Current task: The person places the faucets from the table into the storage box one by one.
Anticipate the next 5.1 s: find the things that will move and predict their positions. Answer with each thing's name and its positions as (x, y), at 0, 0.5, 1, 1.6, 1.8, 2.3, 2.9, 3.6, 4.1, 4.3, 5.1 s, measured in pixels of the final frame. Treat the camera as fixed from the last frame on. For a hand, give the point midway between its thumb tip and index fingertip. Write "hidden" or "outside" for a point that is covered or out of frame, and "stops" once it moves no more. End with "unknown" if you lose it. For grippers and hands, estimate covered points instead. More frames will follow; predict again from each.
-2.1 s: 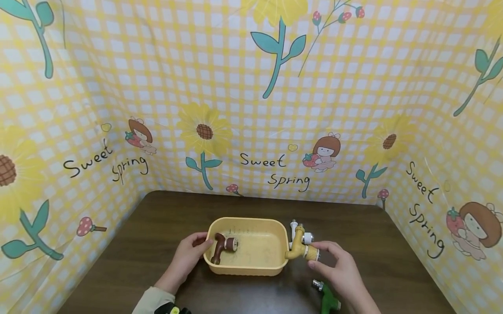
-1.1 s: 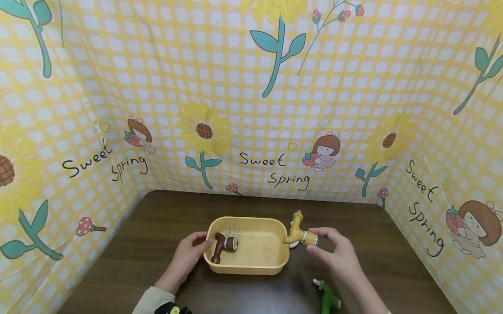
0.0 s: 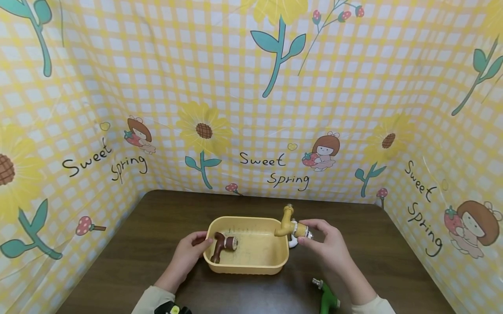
yellow faucet: (288, 227) (282, 226) (276, 226) (270, 228) (267, 226) (262, 229) (257, 232) (253, 234) (251, 235) (249, 237) (245, 238)
right hand: (289, 229) (282, 228) (277, 228) (270, 230) (268, 230) (263, 231) (257, 232) (254, 235) (252, 236) (250, 237) (246, 238)

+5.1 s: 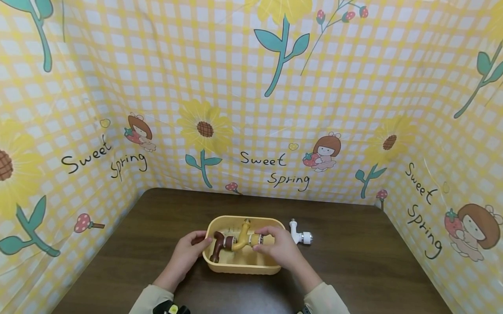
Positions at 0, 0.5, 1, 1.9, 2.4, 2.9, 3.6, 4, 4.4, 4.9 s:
yellow faucet: (245, 238) (243, 239) (241, 240) (241, 241) (242, 245) (241, 247) (240, 248) stops
right hand: (246, 238) (244, 239) (241, 240) (242, 242) (241, 244) (240, 246) (239, 248) (239, 249) stops

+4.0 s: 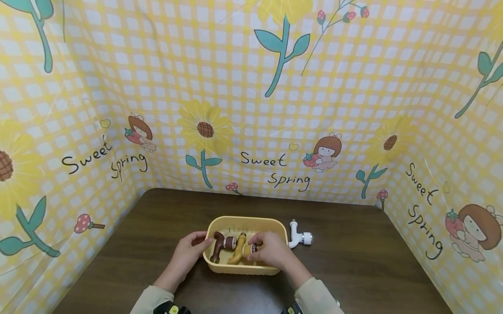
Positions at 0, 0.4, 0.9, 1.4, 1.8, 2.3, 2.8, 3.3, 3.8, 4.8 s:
right hand: (239, 250) (239, 252) (239, 253) (239, 256) (239, 256) (240, 254) (246, 249) (249, 249) (250, 251) (261, 250)

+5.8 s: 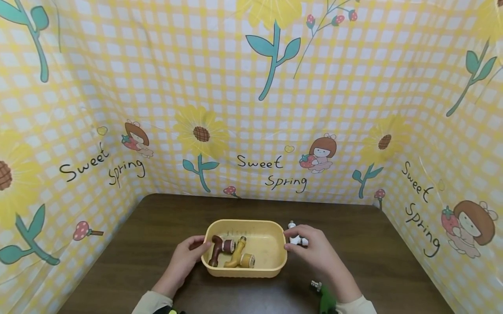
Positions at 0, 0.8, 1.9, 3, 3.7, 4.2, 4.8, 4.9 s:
right hand: (275, 240) (287, 231) (294, 228) (294, 235) stops

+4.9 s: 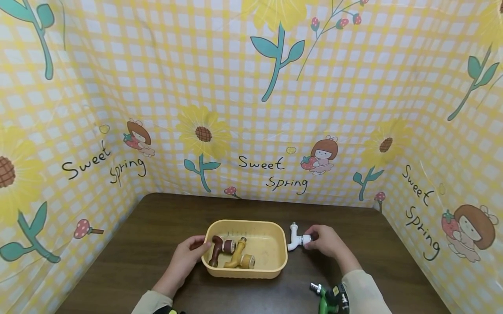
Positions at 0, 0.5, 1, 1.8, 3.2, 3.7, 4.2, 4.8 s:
white faucet: (297, 239) (299, 232) (299, 227) (297, 224) (290, 229) (287, 230) (281, 230) (275, 227)
right hand: (296, 240) (297, 233) (298, 228) (295, 226) (290, 232) (286, 233) (281, 234) (274, 231)

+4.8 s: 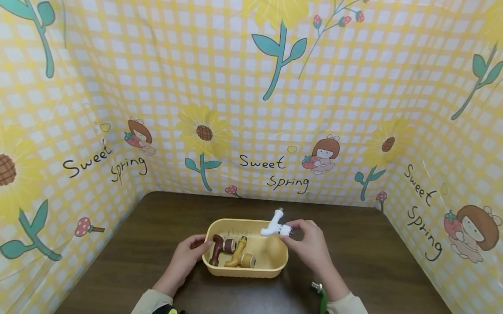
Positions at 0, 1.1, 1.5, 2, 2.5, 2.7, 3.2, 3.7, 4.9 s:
white faucet: (276, 227) (264, 232) (263, 233) (261, 234) (260, 238) (259, 239) (257, 240) (257, 242) (256, 245)
right hand: (275, 230) (264, 235) (262, 237) (260, 239) (258, 242) (256, 243) (254, 243) (254, 244) (253, 249)

